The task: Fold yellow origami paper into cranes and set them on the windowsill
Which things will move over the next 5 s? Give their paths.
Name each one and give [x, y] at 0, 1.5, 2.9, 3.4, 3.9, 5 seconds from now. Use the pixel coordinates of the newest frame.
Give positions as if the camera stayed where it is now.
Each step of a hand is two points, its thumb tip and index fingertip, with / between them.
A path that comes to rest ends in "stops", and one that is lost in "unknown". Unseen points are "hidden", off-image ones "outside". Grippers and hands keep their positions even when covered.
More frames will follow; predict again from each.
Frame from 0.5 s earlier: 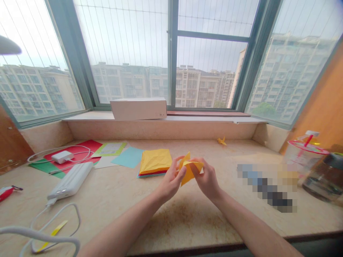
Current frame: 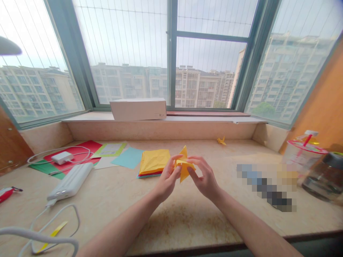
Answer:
yellow folded origami paper: [184, 166] [187, 169] [182, 170] [185, 174] [186, 169] [188, 175]
left hand: [182, 165]/[183, 158] [185, 167]/[187, 172] [179, 162]/[180, 167] [177, 160]/[180, 163] [178, 162]/[178, 169] [182, 164]/[180, 173]
right hand: [190, 169]/[187, 164] [189, 168]/[188, 164] [187, 168]/[182, 163] [185, 173]/[181, 169] [189, 170]/[188, 156] [187, 173]/[187, 171]

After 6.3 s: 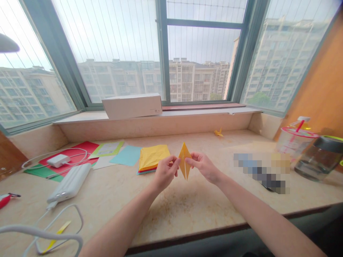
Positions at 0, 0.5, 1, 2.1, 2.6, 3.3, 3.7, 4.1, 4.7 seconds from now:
left hand: [181, 159]/[179, 167] [180, 158]/[179, 160] [180, 158]/[177, 159] [181, 158]/[185, 160] [180, 158]/[185, 160] [187, 165]/[187, 162] [188, 165]/[182, 155] [188, 166]/[183, 157] [180, 157]/[177, 152]

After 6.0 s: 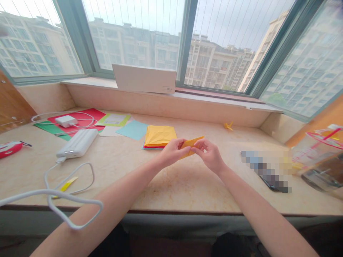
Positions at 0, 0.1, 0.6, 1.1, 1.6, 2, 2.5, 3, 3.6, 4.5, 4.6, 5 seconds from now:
yellow folded origami paper: [191, 145] [191, 144] [193, 146] [190, 144] [189, 140] [188, 142] [189, 145] [189, 143] [186, 142] [182, 144] [181, 144] [184, 141]
left hand: [194, 148]/[192, 150] [195, 150]/[193, 149] [192, 153]/[190, 153] [190, 147]/[187, 140] [194, 144]/[189, 134] [193, 145]/[193, 146] [194, 145]/[195, 148] [190, 140]/[193, 144] [190, 140]/[192, 143] [189, 142]/[191, 144] [188, 142]/[190, 144] [194, 143]/[197, 143]
right hand: [192, 148]/[195, 147] [193, 148]/[195, 146] [192, 148]/[196, 139] [194, 144]/[195, 143] [199, 139]/[199, 139] [196, 142]/[196, 141] [194, 144]/[194, 143] [192, 149]/[189, 142] [193, 150]/[187, 145] [190, 152]/[185, 148] [190, 152]/[185, 148] [194, 148]/[189, 145]

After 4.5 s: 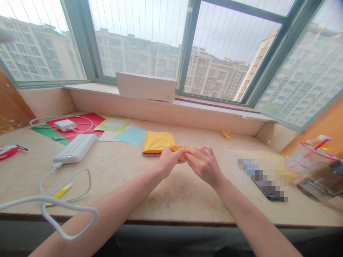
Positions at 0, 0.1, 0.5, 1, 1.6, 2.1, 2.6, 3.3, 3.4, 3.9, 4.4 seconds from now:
yellow folded origami paper: [181, 151] [180, 151] [183, 149] [183, 146] [186, 148] [187, 149] [187, 146] stops
left hand: [187, 149]/[189, 151] [187, 149]/[189, 151] [193, 150]/[195, 151] [193, 153]/[194, 150] [193, 152]/[195, 151] [194, 152]/[194, 152] [195, 152]/[198, 151] [192, 149]/[193, 151] [192, 150]/[193, 151] [194, 152]/[195, 152] [194, 152]/[195, 152]
right hand: [188, 159]/[183, 155] [188, 159]/[184, 155] [193, 155]/[188, 152] [191, 155]/[187, 150] [195, 150]/[192, 148] [193, 150]/[191, 150] [193, 153]/[191, 153] [195, 151]/[194, 150] [194, 152]/[193, 151] [192, 152]/[191, 152] [193, 150]/[194, 151]

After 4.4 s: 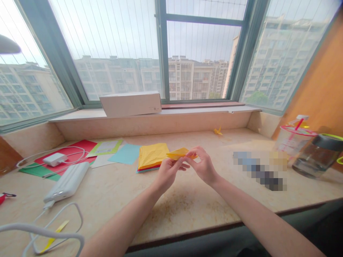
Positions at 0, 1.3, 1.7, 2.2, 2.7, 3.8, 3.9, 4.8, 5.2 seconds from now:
left hand: [186, 159]/[189, 159] [186, 158]/[186, 161] [185, 157]/[185, 161] [187, 161]/[189, 161] [184, 160]/[187, 162] [184, 159]/[185, 160] [183, 159]/[185, 161] [183, 158]/[177, 151] [183, 159]/[180, 157]

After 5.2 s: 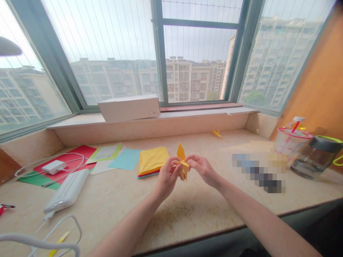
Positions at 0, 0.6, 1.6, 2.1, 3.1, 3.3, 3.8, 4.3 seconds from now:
right hand: [188, 162]/[185, 163] [187, 163]/[186, 156] [188, 164]/[185, 164] [186, 163]/[187, 158] [184, 163]/[184, 162] [185, 163]/[184, 157] [183, 164]/[183, 158] [186, 161]/[185, 153]

